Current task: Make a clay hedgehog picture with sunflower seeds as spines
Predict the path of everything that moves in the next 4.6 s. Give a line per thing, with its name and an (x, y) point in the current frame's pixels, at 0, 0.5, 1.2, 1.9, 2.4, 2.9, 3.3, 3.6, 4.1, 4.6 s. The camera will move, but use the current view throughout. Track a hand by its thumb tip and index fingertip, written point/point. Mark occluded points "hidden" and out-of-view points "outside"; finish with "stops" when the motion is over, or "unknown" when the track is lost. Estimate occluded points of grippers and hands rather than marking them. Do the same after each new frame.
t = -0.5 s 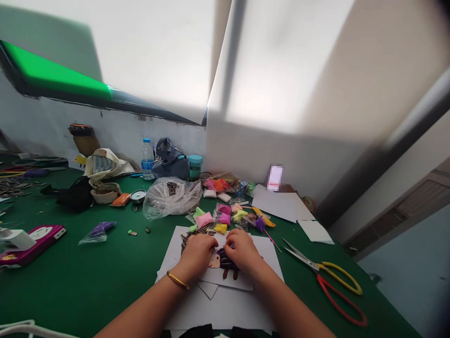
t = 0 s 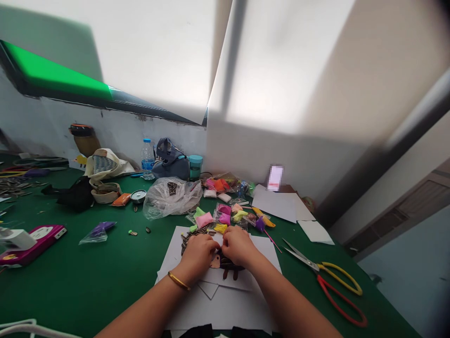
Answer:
striped sunflower seed: hidden hidden hidden hidden hidden hidden hidden (232, 239) (231, 239) (225, 245)
right hand: (225, 246)/(224, 249) (224, 245)/(225, 249) (225, 245)/(224, 249) (225, 243)/(225, 248) (233, 252)/(228, 252) (229, 250)/(226, 252) (228, 251)/(225, 254) (238, 237)/(234, 236) (234, 239)/(230, 242) (231, 246)/(226, 247)

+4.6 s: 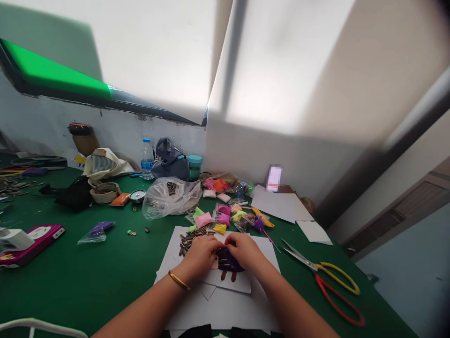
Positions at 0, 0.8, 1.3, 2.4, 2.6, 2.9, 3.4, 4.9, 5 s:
striped sunflower seed: hidden hidden hidden hidden hidden (212, 226) (227, 246) (225, 251) (225, 251)
left hand: (215, 249)/(226, 249) (215, 248)/(222, 248) (215, 248)/(222, 249) (211, 231)/(212, 234) (211, 231)/(211, 235) (210, 227)/(213, 227) (222, 244)/(225, 243) (214, 246)/(220, 246) (213, 246)/(219, 245)
right hand: (230, 246)/(225, 247) (229, 247)/(223, 249) (228, 246)/(223, 250) (243, 241)/(237, 241) (243, 241)/(237, 240) (242, 240)/(236, 239) (232, 247)/(231, 249) (231, 251)/(228, 254) (232, 250)/(229, 252)

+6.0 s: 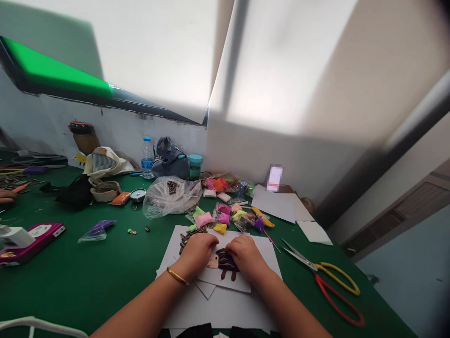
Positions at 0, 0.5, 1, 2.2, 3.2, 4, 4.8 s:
left hand: (211, 245)/(219, 245) (198, 231)/(206, 231) (207, 230)/(209, 234) (215, 242)/(218, 246) (204, 233)/(210, 231) (219, 236)/(227, 233) (223, 269)/(228, 243)
right hand: (230, 250)/(225, 254) (234, 247)/(228, 246) (238, 242)/(232, 242) (232, 254)/(227, 256) (243, 246)/(238, 247) (235, 250)/(233, 247) (239, 256)/(237, 258)

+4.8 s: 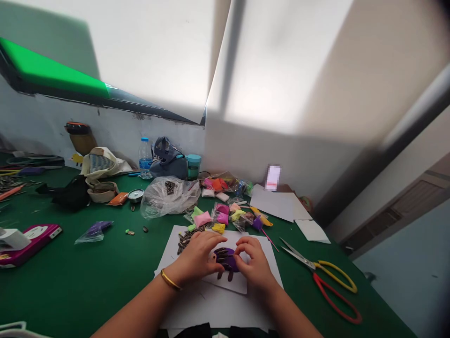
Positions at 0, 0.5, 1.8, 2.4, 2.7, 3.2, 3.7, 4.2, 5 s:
left hand: (221, 269)/(226, 243) (217, 278)/(224, 246) (217, 274)/(223, 243) (201, 240)/(202, 242) (207, 234)/(209, 238) (213, 244)/(220, 240) (207, 246)/(218, 239) (208, 246)/(218, 241) (203, 233)/(204, 235)
right hand: (237, 255)/(235, 257) (234, 257)/(231, 261) (247, 248)/(241, 246) (243, 247)/(237, 244) (239, 245)/(234, 241) (231, 244)/(229, 247) (230, 247)/(228, 250) (230, 248)/(226, 251) (236, 241)/(233, 245)

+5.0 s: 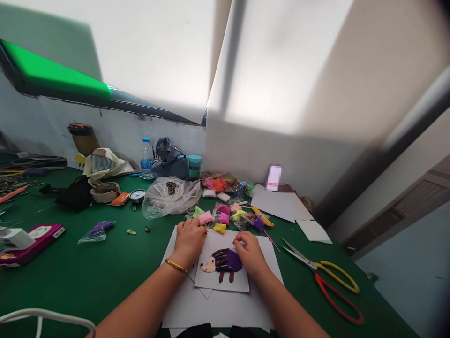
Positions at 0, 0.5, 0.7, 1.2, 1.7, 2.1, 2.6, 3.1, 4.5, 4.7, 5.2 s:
striped sunflower seed: hidden (227, 238) (228, 246) (230, 252) (228, 252) (227, 252) hidden hidden hidden hidden hidden
left hand: (205, 233)/(205, 235) (221, 239)/(227, 237) (224, 246)/(228, 245) (210, 242)/(219, 235) (211, 243)/(219, 236) (210, 242)/(219, 236) (201, 233)/(203, 232) (203, 233)/(204, 234) (210, 244)/(217, 243) stops
right hand: (238, 241)/(235, 245) (231, 246)/(228, 243) (232, 246)/(229, 246) (235, 251)/(233, 254) (233, 251)/(230, 255) (232, 252)/(229, 256) (239, 245)/(235, 248) (238, 244)/(235, 246) (235, 254)/(233, 257) stops

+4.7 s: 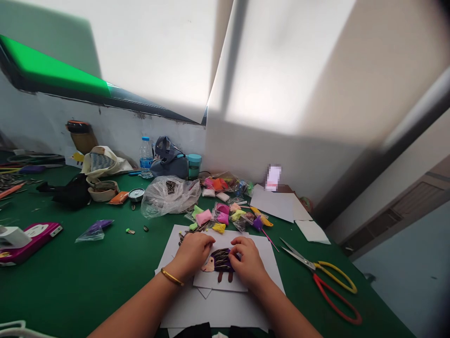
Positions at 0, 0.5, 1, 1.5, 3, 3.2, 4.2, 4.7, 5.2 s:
left hand: (209, 243)/(215, 243) (209, 243)/(215, 243) (209, 243)/(215, 243) (199, 232)/(203, 230) (212, 240)/(219, 235) (206, 237)/(212, 232) (205, 238)/(212, 234) (194, 229)/(198, 227) (198, 229)/(198, 233)
right hand: (233, 254)/(230, 258) (232, 255)/(229, 259) (233, 255)/(231, 255) (242, 247)/(238, 248) (236, 248)/(236, 252) (236, 249)/(235, 254) (231, 251)/(230, 257) (242, 244)/(238, 246) (240, 243)/(238, 246)

